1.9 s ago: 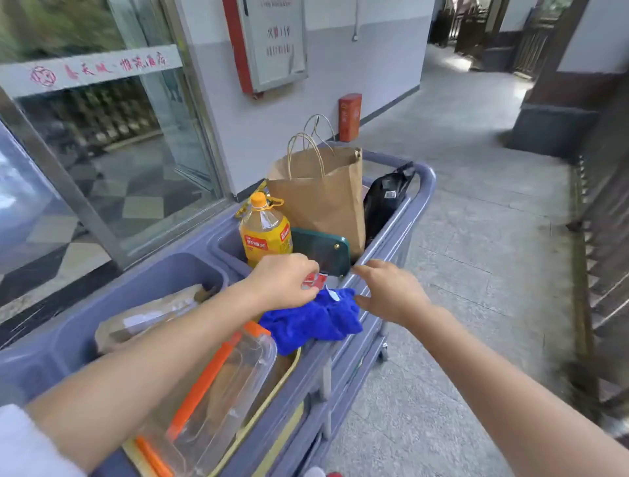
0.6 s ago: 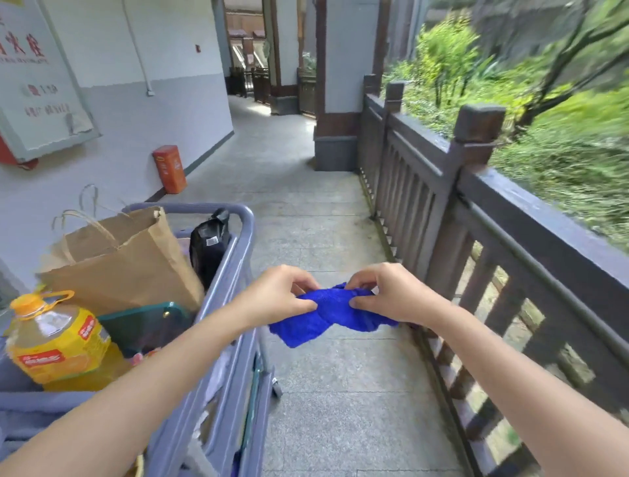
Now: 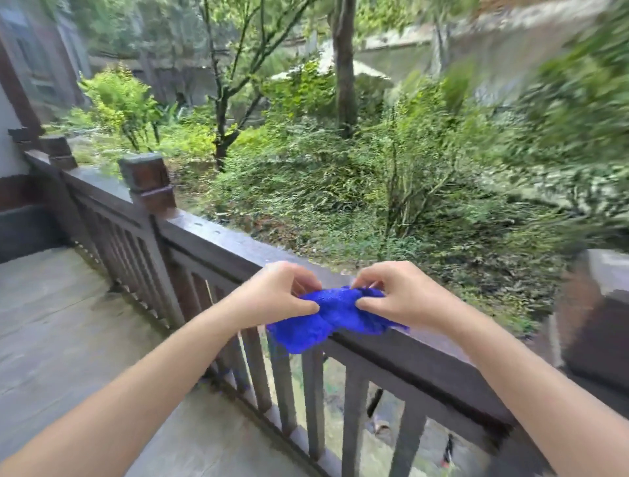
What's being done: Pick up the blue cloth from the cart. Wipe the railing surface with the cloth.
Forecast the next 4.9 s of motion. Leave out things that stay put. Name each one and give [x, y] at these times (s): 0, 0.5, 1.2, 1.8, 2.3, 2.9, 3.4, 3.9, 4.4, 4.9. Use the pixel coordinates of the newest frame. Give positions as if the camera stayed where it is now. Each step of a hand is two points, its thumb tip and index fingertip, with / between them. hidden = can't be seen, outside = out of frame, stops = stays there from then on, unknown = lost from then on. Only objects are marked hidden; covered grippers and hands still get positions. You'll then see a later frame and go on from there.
blue cloth: [334, 312] [455, 282] [452, 342] [368, 299] [419, 327] [289, 268] [287, 264] [215, 236] [222, 236] [178, 214]
left hand: [314, 305]/[324, 297] [437, 268]/[452, 269] [461, 343]/[474, 320] [367, 295]/[379, 279] [444, 339]/[456, 319] [303, 268]/[305, 257] [302, 275]/[311, 260] [232, 236]/[233, 228] [232, 245]/[246, 238] [184, 219]/[196, 214]
right hand: [361, 302]/[351, 296] [486, 281]/[482, 273] [470, 340]/[484, 322] [376, 298]/[389, 283] [477, 336]/[488, 318] [362, 297]/[384, 283] [314, 273]/[328, 276] [259, 253]/[278, 245] [232, 242]/[255, 246] [195, 229]/[220, 225]

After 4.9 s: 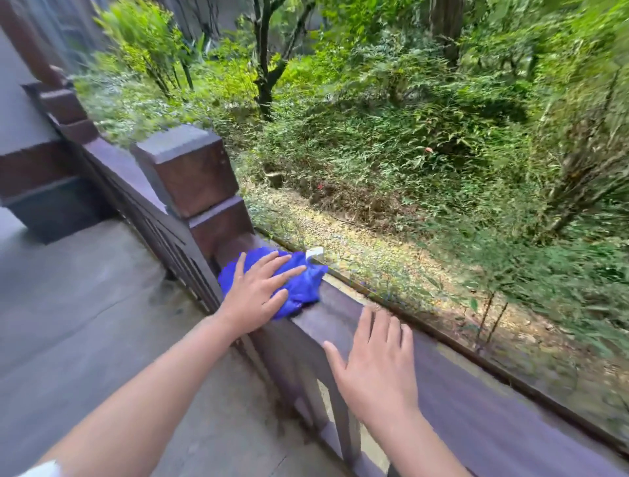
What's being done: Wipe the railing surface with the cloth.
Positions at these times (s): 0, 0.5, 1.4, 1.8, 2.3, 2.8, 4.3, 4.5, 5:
blue cloth: [274, 280] [248, 260] [269, 281] [267, 279] [182, 290] [93, 269] [165, 150] [171, 200] [193, 210]
left hand: [285, 286]/[302, 263] [264, 258]/[264, 237] [262, 299]/[278, 254] [258, 297]/[274, 266] [170, 291]/[186, 276] [77, 263]/[90, 254] [159, 143]/[169, 140] [171, 189]/[183, 191] [191, 199]/[210, 191]
right hand: [328, 338]/[373, 309] [311, 320]/[352, 288] [292, 296]/[303, 257] [263, 293]/[278, 278] [191, 286]/[194, 277] [104, 257]/[101, 257] [169, 145]/[173, 143] [174, 198]/[174, 203] [194, 203]/[215, 194]

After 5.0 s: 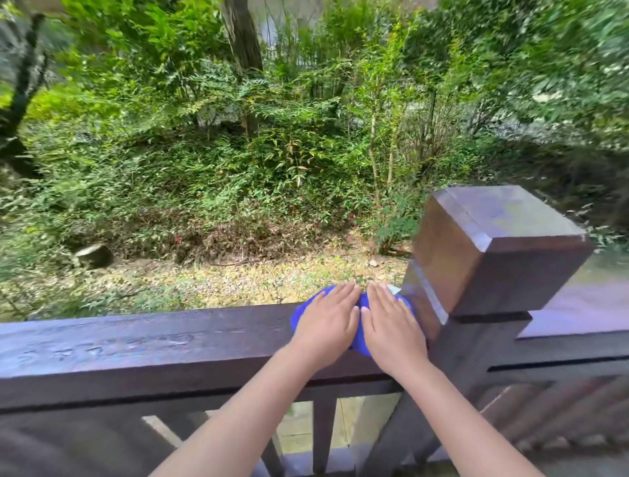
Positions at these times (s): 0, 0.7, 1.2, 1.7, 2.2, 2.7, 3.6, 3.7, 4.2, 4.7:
blue cloth: [356, 319] [257, 330] [273, 332] [139, 340] [86, 347] outside outside outside outside outside
left hand: [354, 303]/[356, 280] [249, 317]/[251, 291] [310, 328]/[310, 301] [166, 330]/[178, 316] [133, 335]/[137, 309] outside outside outside outside outside
right hand: [364, 306]/[371, 279] [259, 318]/[269, 286] [341, 305]/[343, 283] [256, 323]/[268, 293] [188, 331]/[205, 302] [45, 347]/[82, 312] outside outside outside outside

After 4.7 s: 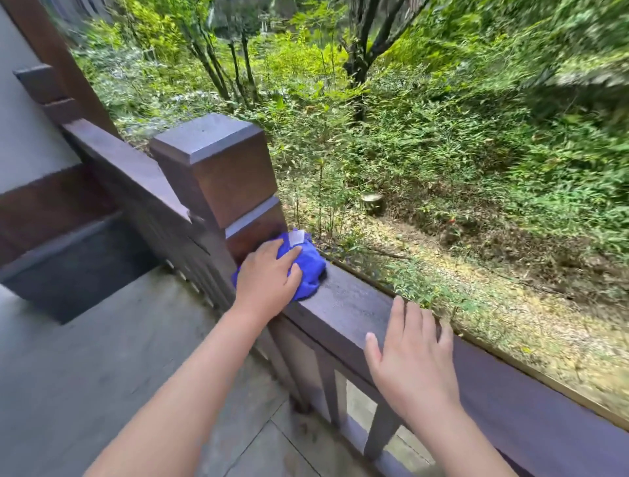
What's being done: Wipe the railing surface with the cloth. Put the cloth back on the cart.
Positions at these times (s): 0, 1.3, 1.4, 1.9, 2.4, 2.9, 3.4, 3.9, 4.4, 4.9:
blue cloth: [284, 269] [318, 294] [318, 299] [290, 351] [350, 447] hidden hidden hidden hidden hidden
left hand: [294, 263]/[294, 250] [307, 304]/[323, 276] [303, 313]/[321, 284] [273, 360]/[295, 340] [335, 448]/[365, 427] unknown
right hand: [370, 330]/[401, 293] [331, 306]/[336, 296] [328, 316]/[329, 298] [305, 367]/[305, 352] [376, 471]/[376, 454] unknown

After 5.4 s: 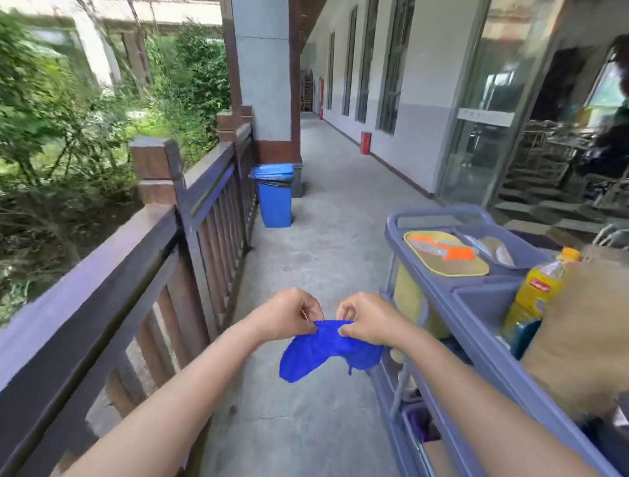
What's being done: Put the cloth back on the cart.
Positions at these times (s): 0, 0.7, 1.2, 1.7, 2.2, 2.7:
blue cloth: [329, 344] [327, 230] [359, 191] [406, 180] [453, 201] [464, 245]
left hand: [309, 325]/[318, 324] [319, 219]/[324, 220] [353, 182]/[358, 184] [406, 171]/[410, 173] [458, 190]/[461, 193] [472, 235]/[475, 240]
right hand: [345, 329]/[341, 329] [339, 224]/[336, 224] [369, 188]/[367, 188] [417, 176]/[417, 177] [464, 196]/[467, 197] [474, 246]/[476, 248]

